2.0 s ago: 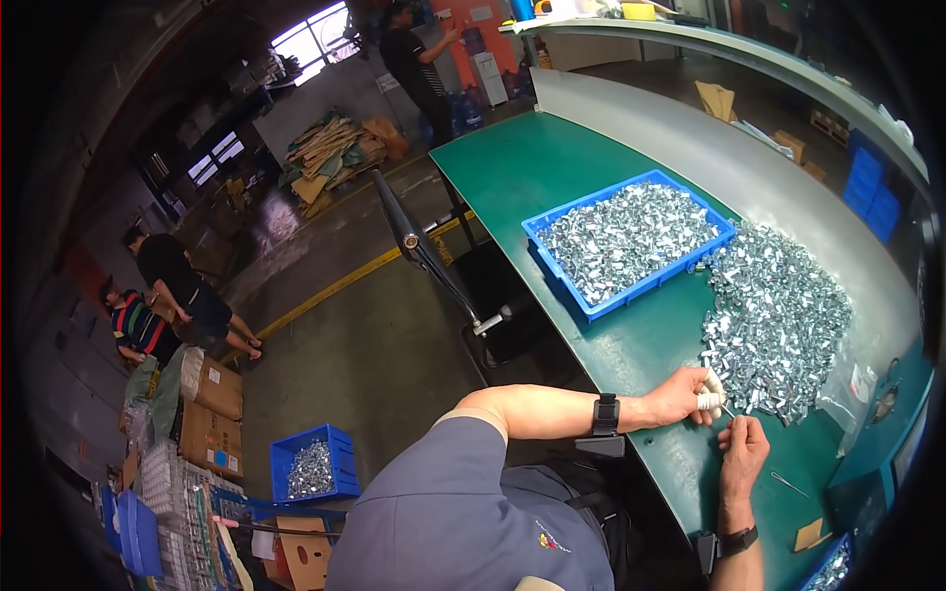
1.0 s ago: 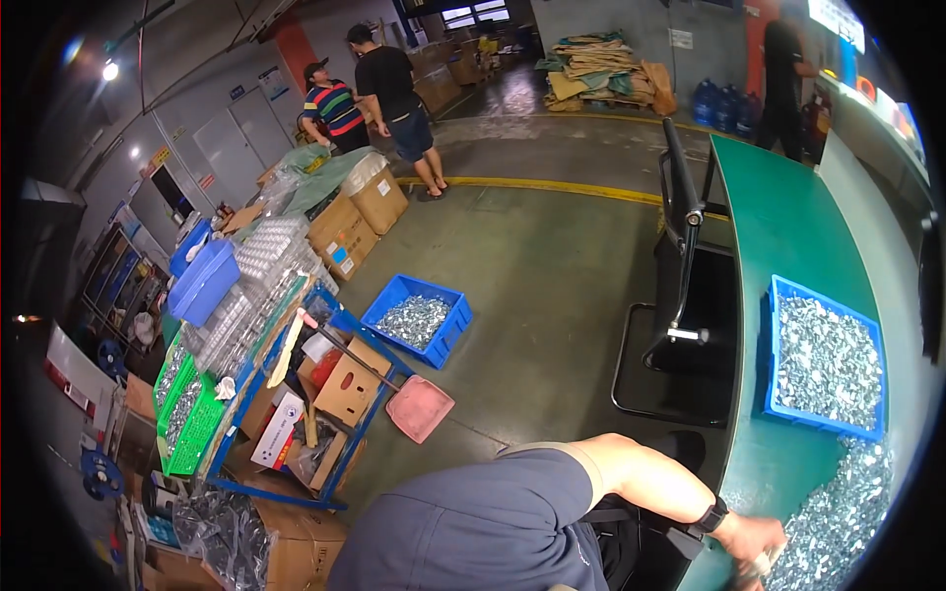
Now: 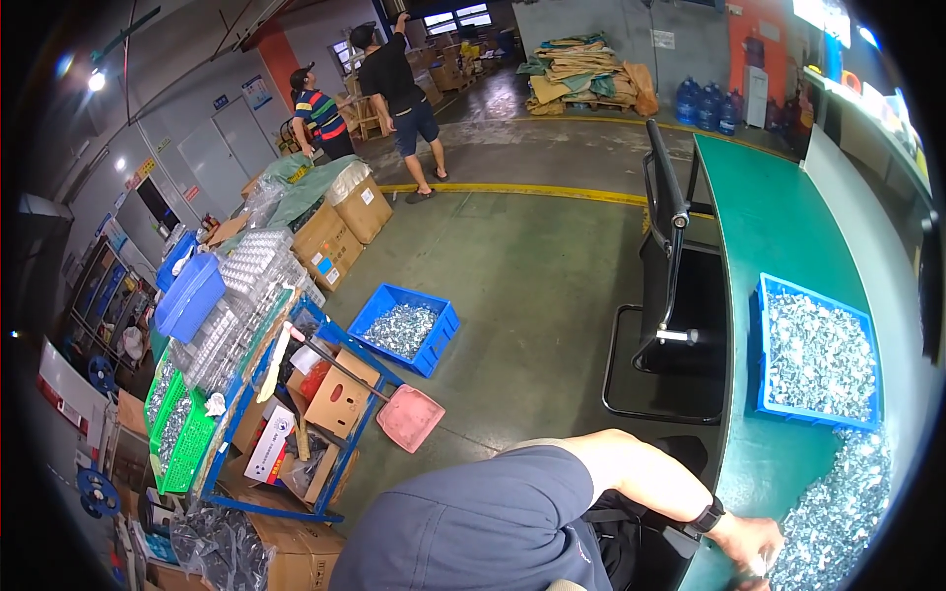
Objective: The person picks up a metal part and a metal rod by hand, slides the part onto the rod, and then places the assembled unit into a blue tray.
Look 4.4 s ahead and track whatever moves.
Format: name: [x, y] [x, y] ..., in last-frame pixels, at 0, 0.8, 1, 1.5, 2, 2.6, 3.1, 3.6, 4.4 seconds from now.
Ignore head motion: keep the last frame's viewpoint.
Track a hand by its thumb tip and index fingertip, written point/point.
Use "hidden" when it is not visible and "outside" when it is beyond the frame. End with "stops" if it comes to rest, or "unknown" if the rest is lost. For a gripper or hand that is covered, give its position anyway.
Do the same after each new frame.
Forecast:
small silver metal sleeve: hidden hidden hidden hidden hidden hidden [780, 516] [764, 553] [757, 554]
left hand: [755, 571]/[760, 565] [756, 571]/[762, 563] [756, 569]/[759, 564] [763, 564]/[750, 563] [769, 536]/[758, 535] [802, 481]/[818, 478] [772, 517]/[790, 516] [752, 554]/[773, 560] [750, 566]/[754, 560]

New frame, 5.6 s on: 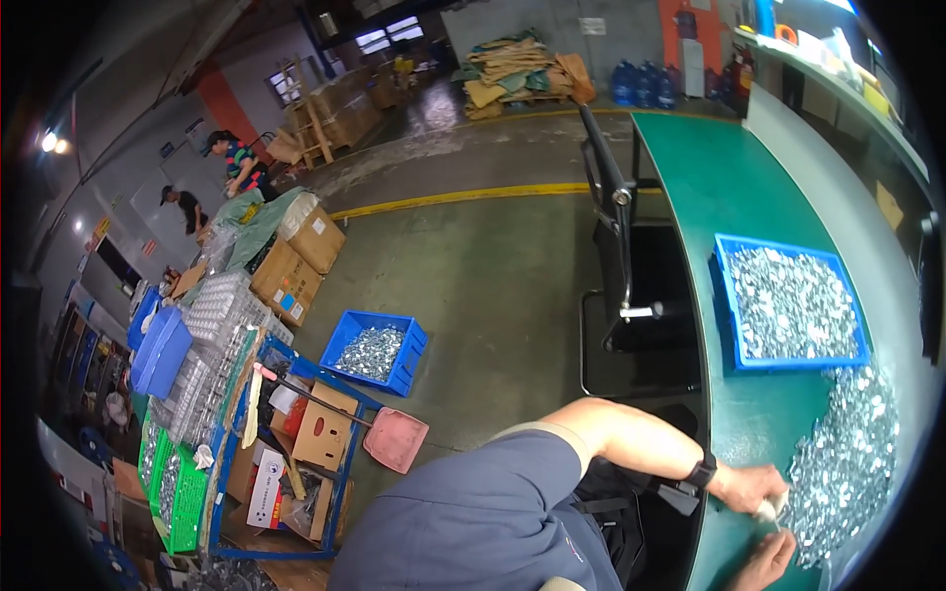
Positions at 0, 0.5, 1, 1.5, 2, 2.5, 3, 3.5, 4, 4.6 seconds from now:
thin metal rod: [778, 526] [786, 528] hidden hidden hidden hidden [761, 522] [756, 537] [766, 531] [760, 541]
small silver metal sleeve: hidden hidden hidden hidden hidden hidden [753, 503] [760, 513] [761, 513] [758, 524]
left hand: [767, 515]/[768, 511] [807, 308]/[804, 298] [775, 482]/[785, 466] [796, 471]/[800, 464] [794, 464]/[793, 459] [790, 475]/[783, 474] [759, 497]/[764, 498] [758, 521]/[761, 518] [758, 527]/[758, 520] [754, 531]/[755, 526]
right hand: [786, 531]/[777, 530] [790, 537]/[781, 536] [792, 536]/[783, 540] [792, 536]/[784, 541] [792, 537]/[784, 541] [785, 547]/[778, 544] [771, 538]/[767, 534] [763, 542]/[749, 550] [772, 536]/[760, 535] [771, 540]/[753, 554]

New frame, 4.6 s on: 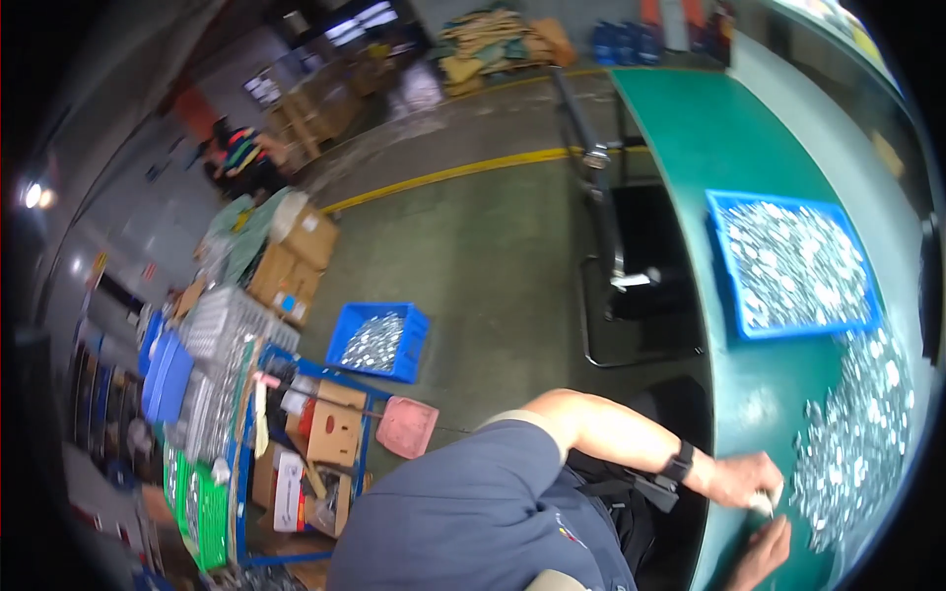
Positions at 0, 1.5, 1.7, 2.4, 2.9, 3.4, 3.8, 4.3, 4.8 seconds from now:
thin metal rod: [772, 516] [781, 483] [780, 485] [781, 493] [782, 496] [782, 501] [780, 497] [768, 497] [782, 487]
small silver metal sleeve: hidden [783, 431] [782, 461] [779, 471] [775, 477] [775, 483] [772, 482] [765, 485] hidden
left hand: [762, 509]/[764, 503] [780, 431]/[789, 428] [776, 460]/[788, 457] [774, 482]/[780, 477] [772, 493]/[772, 487] [772, 497]/[773, 491] [769, 501]/[771, 491] [761, 491]/[766, 486] [800, 275]/[807, 261]
right hand: [783, 514]/[765, 529] [783, 505]/[775, 505] [783, 505]/[775, 506] [789, 509]/[778, 511] [793, 509]/[779, 511] [787, 507]/[772, 507] [787, 505]/[784, 502] [779, 498]/[760, 513] [790, 506]/[777, 507]

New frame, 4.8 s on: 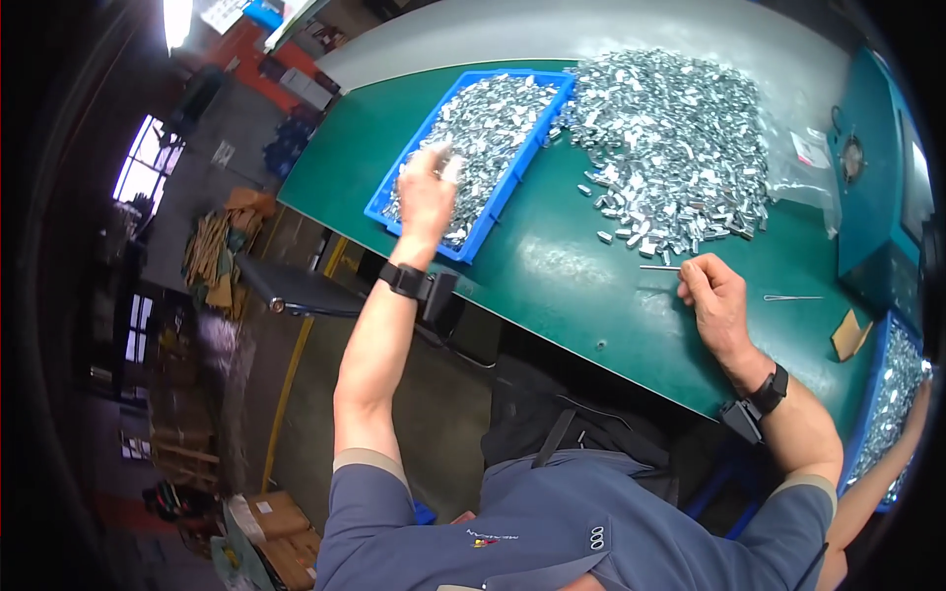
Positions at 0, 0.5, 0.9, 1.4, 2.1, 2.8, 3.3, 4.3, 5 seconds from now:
thin metal rod: [661, 267] [656, 268] [657, 270] [693, 279] [684, 272] [664, 281] [649, 278] [664, 274] [688, 264]
small silver metal sleeve: hidden [608, 249] [629, 266] hidden hidden hidden hidden hidden hidden
left hand: [465, 162]/[458, 148] [608, 259]/[611, 244] [630, 275]/[631, 261] [671, 292]/[664, 283] [677, 285]/[664, 283] [540, 231]/[536, 222] [579, 200]/[582, 185] [636, 281]/[641, 268] [668, 277]/[662, 270]
right hand: [687, 265]/[682, 279] [681, 267]/[678, 279] [681, 274]/[679, 283] [701, 266]/[706, 292] [691, 262]/[693, 270] [692, 264]/[691, 300] [676, 273]/[674, 297] [686, 269]/[680, 279] [701, 257]/[699, 279]

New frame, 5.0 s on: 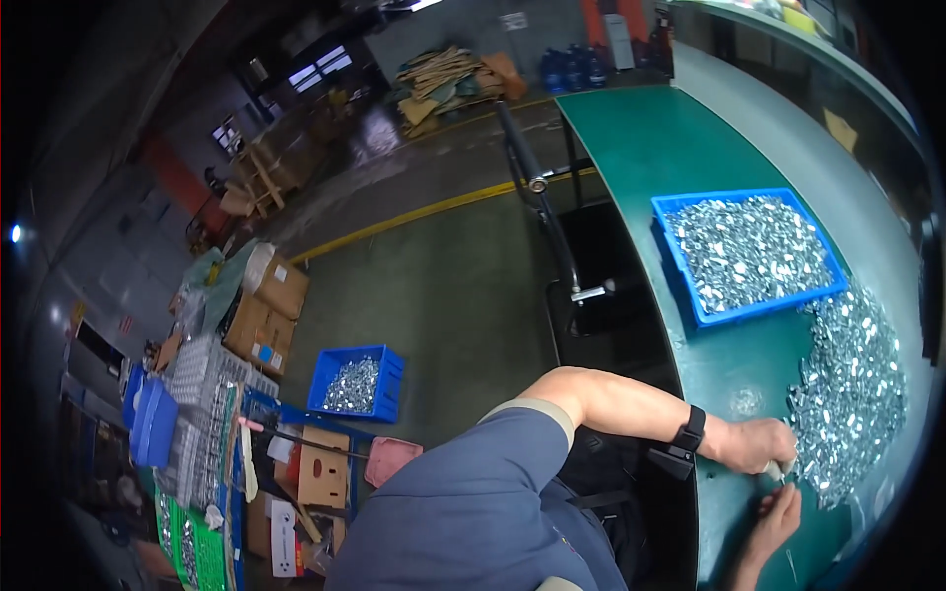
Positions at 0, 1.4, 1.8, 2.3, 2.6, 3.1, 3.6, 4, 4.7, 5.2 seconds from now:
thin metal rod: [782, 482] [780, 463] [769, 474] [774, 470] [781, 485] [788, 469] [795, 474] [788, 469] stops
small silver metal sleeve: hidden [768, 428] [769, 463] hidden hidden hidden hidden hidden hidden hidden
left hand: [773, 478]/[777, 470] [764, 431]/[773, 421] [763, 467]/[773, 460] [769, 473]/[779, 466] [770, 489]/[769, 476] [771, 466]/[768, 454] [799, 318]/[798, 307] [803, 395]/[818, 385] [798, 398]/[802, 393] [774, 444]/[780, 431]
right hand: [792, 486]/[775, 498] [788, 481]/[779, 480] [777, 484]/[765, 486] [785, 481]/[765, 496] [795, 489]/[778, 502] [799, 483]/[790, 485] stops

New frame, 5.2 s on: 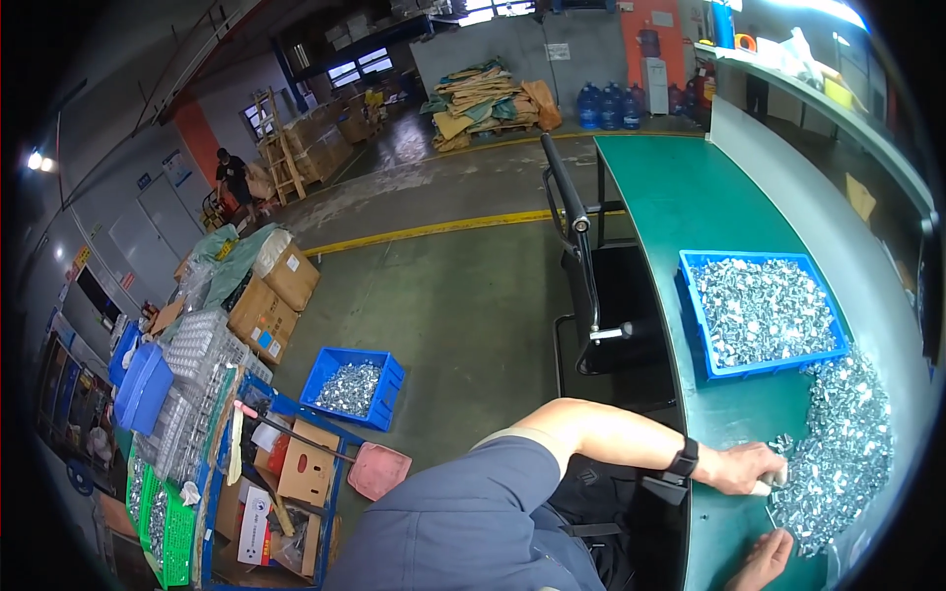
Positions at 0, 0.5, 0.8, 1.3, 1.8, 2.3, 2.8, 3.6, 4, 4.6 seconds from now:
thin metal rod: [772, 519] [757, 516] [763, 512] [759, 515] [755, 527] [729, 544] [735, 549] [760, 540] stops
small silver metal sleeve: hidden [751, 496] [759, 492] [756, 497] [752, 513] [728, 524] [734, 525] [754, 520] hidden hidden
left hand: [765, 493]/[772, 482] [753, 500]/[756, 494] [762, 492]/[763, 488] [760, 490]/[758, 490] [750, 513]/[752, 506] [729, 536]/[730, 526] [735, 537]/[737, 528] [758, 530]/[752, 522] [752, 534]/[747, 525] [750, 533]/[748, 524]
right hand: [779, 532]/[771, 532] [767, 527]/[760, 528] [767, 528]/[760, 529] [764, 530]/[757, 531] [762, 538]/[755, 537] [734, 548]/[727, 557] [734, 549]/[736, 548] [771, 540]/[751, 547] [770, 536]/[756, 542] [768, 534]/[757, 538]

